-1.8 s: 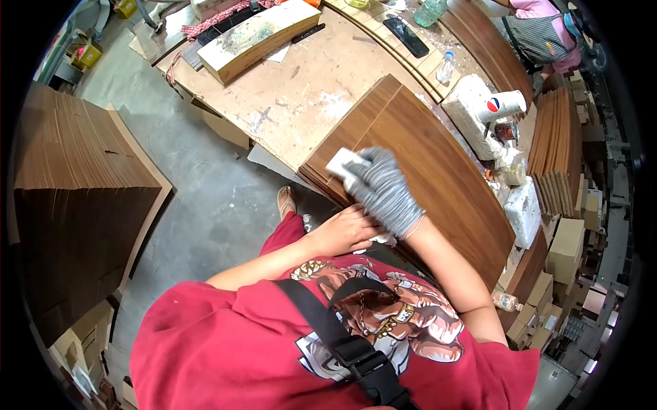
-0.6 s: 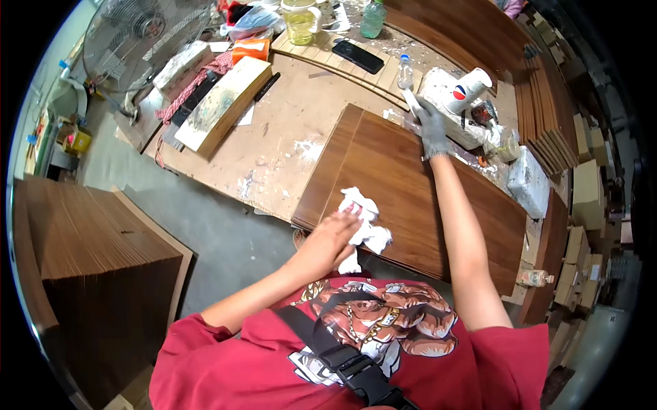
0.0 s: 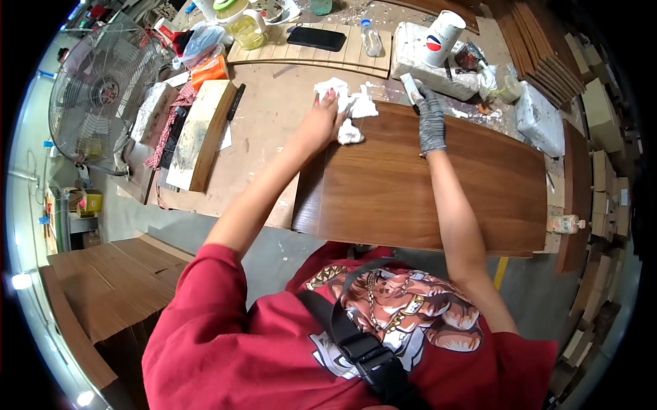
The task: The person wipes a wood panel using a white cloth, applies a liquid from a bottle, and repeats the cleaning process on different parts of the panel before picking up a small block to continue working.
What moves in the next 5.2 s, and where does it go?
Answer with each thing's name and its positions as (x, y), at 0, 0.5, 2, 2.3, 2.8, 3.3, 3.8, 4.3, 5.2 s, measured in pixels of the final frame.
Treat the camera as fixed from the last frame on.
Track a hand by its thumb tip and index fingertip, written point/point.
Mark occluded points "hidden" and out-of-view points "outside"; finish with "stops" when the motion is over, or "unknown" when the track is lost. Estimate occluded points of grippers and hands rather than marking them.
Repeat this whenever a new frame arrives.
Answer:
white cloth: (346, 108) (341, 155) (351, 169) (352, 167) (354, 172) (351, 170) (347, 171) stops
small white sanding block: (411, 88) (412, 89) (337, 98) (352, 98) (424, 112) (475, 125) (493, 134) (491, 132) (525, 152)
left hand: (343, 117)/(335, 102) (339, 167)/(332, 142) (356, 186)/(344, 159) (359, 187)/(347, 160) (355, 188)/(344, 159) (350, 188)/(341, 158) unknown
right hand: (414, 96)/(414, 83) (417, 95)/(416, 82) (341, 100)/(345, 94) (353, 101)/(355, 99) (416, 114)/(420, 109) (467, 126)/(471, 121) (487, 136)/(493, 131) (493, 138)/(498, 134) (522, 150)/(526, 150)

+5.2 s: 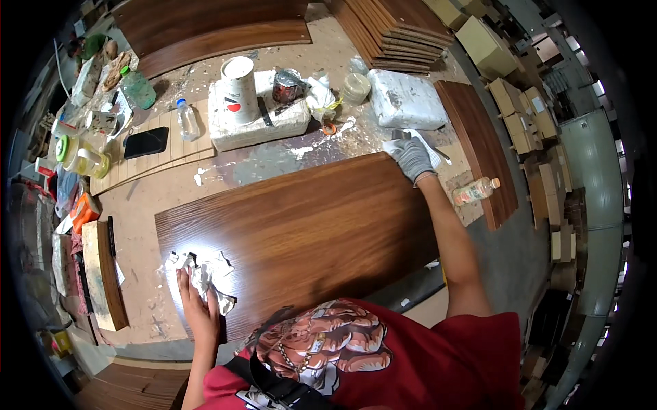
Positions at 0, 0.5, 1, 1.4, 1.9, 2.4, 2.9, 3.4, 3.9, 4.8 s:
white cloth: (207, 277) (208, 272) (208, 271) (208, 270) (203, 270) (193, 267) (181, 272) (204, 260) (387, 228) (386, 225)
small white sanding block: (393, 149) (281, 169) (173, 202) (176, 200) (331, 155) (418, 139) (424, 172) (462, 253) (445, 220) (426, 184)
left hand: (206, 292)/(190, 272) (212, 287)/(194, 269) (215, 284)/(195, 266) (217, 281)/(198, 264) (205, 282)/(187, 267) (194, 283)/(181, 267) (182, 283)/(169, 267) (210, 271)/(195, 254) (382, 242)/(382, 217) (380, 239)/(380, 215)
right hand: (389, 149)/(394, 145) (275, 175)/(282, 166) (176, 208)/(183, 200) (180, 202)/(189, 195) (325, 155)/(330, 149) (412, 136)/(412, 133) (426, 180)/(424, 170) (466, 261)/(465, 249) (446, 231)/(448, 219) (429, 191)/(426, 179)

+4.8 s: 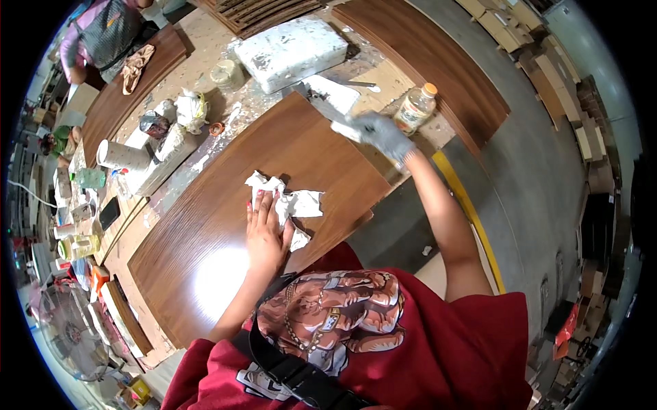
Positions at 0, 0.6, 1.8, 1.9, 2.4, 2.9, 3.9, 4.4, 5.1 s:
white cloth: (287, 205) (287, 204) (265, 235) (237, 252) (177, 278) (175, 282) (183, 281) (182, 289) (254, 232)
small white sanding block: (347, 130) (404, 201) (358, 219) (328, 246) (253, 302) (219, 332) (330, 238) (386, 138) (331, 101)
left hand: (286, 222)/(274, 197) (283, 219)/(274, 196) (261, 250)/(251, 226) (235, 265)/(224, 243) (177, 289)/(168, 275) (177, 293)/(169, 279) (186, 292)/(171, 279) (184, 297)/(170, 286) (214, 254)/(202, 235)
right hand: (355, 137)/(346, 124) (409, 212)/(411, 198) (353, 243)/(357, 228) (327, 266)/(332, 249) (258, 315)/(263, 303) (223, 337)/(222, 333) (327, 260)/(328, 248) (394, 148)/(393, 133) (247, 233)/(233, 203)

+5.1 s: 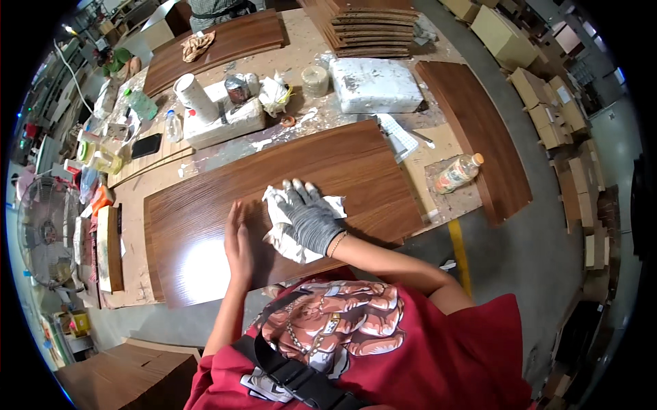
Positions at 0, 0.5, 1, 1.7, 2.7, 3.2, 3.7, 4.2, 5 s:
white cloth: (291, 223) (387, 159) (449, 252) (356, 194) (198, 192) (179, 263) (203, 293) (187, 260) (367, 140)
brown wood panel: (287, 208) (287, 208) (287, 208) (287, 208) (268, 214) (266, 202) (271, 201) (271, 201) (290, 208)
left hand: (246, 227)/(243, 205) (259, 235)/(253, 212) (258, 235)/(251, 213) (206, 256)/(196, 239) (182, 308)/(188, 307) (183, 307)/(191, 303) (163, 313)/(176, 308) (142, 231)/(145, 226) (154, 205)/(145, 203)
right hand: (284, 221)/(283, 190) (385, 153)/(391, 142) (436, 242)/(444, 224) (355, 192)/(350, 171) (189, 195)/(185, 178) (174, 260)/(160, 248) (207, 300)/(194, 288) (193, 260)/(186, 243) (333, 146)/(344, 135)

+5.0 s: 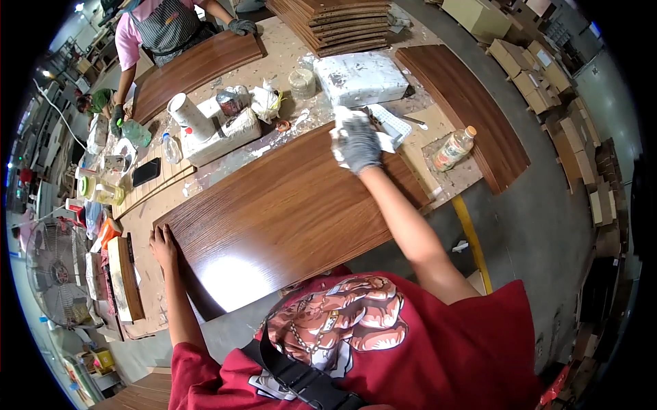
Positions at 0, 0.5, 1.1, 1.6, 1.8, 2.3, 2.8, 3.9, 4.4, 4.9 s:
white cloth: (352, 133) (392, 165) (400, 176) (449, 263) (468, 280) (509, 311) (521, 275) (485, 183) (490, 179) (511, 151)
brown wood panel: (293, 213) (288, 211) (282, 202) (317, 235) (356, 217) (492, 207) (477, 173) (444, 116) (453, 116) (453, 115)
left hand: (162, 237)/(152, 237) (160, 237)/(153, 237) (154, 282)/(157, 272) (147, 281)/(145, 267) (179, 212)/(175, 192) (489, 130)/(488, 120) (474, 125)/(473, 117) (454, 132)/(439, 116) unknown
right hand: (322, 145)/(329, 133) (382, 166)/(385, 158) (403, 164)/(398, 165) (461, 251)/(455, 251) (477, 278)/(472, 277) (518, 305)/(516, 301) (533, 267)/(526, 265) (496, 175)/(495, 174) (496, 170)/(502, 168) (508, 152)/(514, 145)

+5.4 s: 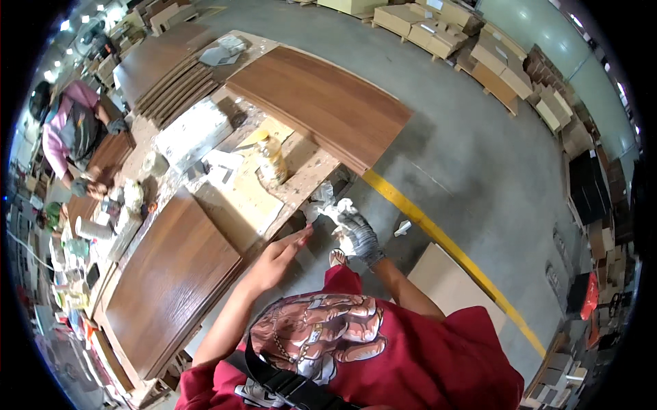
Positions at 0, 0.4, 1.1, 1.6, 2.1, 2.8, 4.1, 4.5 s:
white cloth: (341, 220) (313, 247) (152, 261) (137, 304) (147, 356) (224, 145) (315, 166) (290, 139)
plastic bottle with orange cap: (270, 158) (270, 158) (270, 158) (270, 158) (270, 158) (252, 173) (293, 132) (280, 161)
left hand: (296, 241)/(306, 229) (162, 316)/(159, 303) (145, 362)/(136, 361) (154, 384)/(151, 380) (145, 379)/(134, 372) (136, 368)/(136, 366) stops
right hand: (347, 223)/(343, 208) (318, 248)/(310, 239) (158, 280)/(153, 273) (143, 316)/(131, 310) (152, 362)/(142, 358) (227, 139)/(229, 124) (310, 136)/(304, 135) (280, 128)/(285, 116)

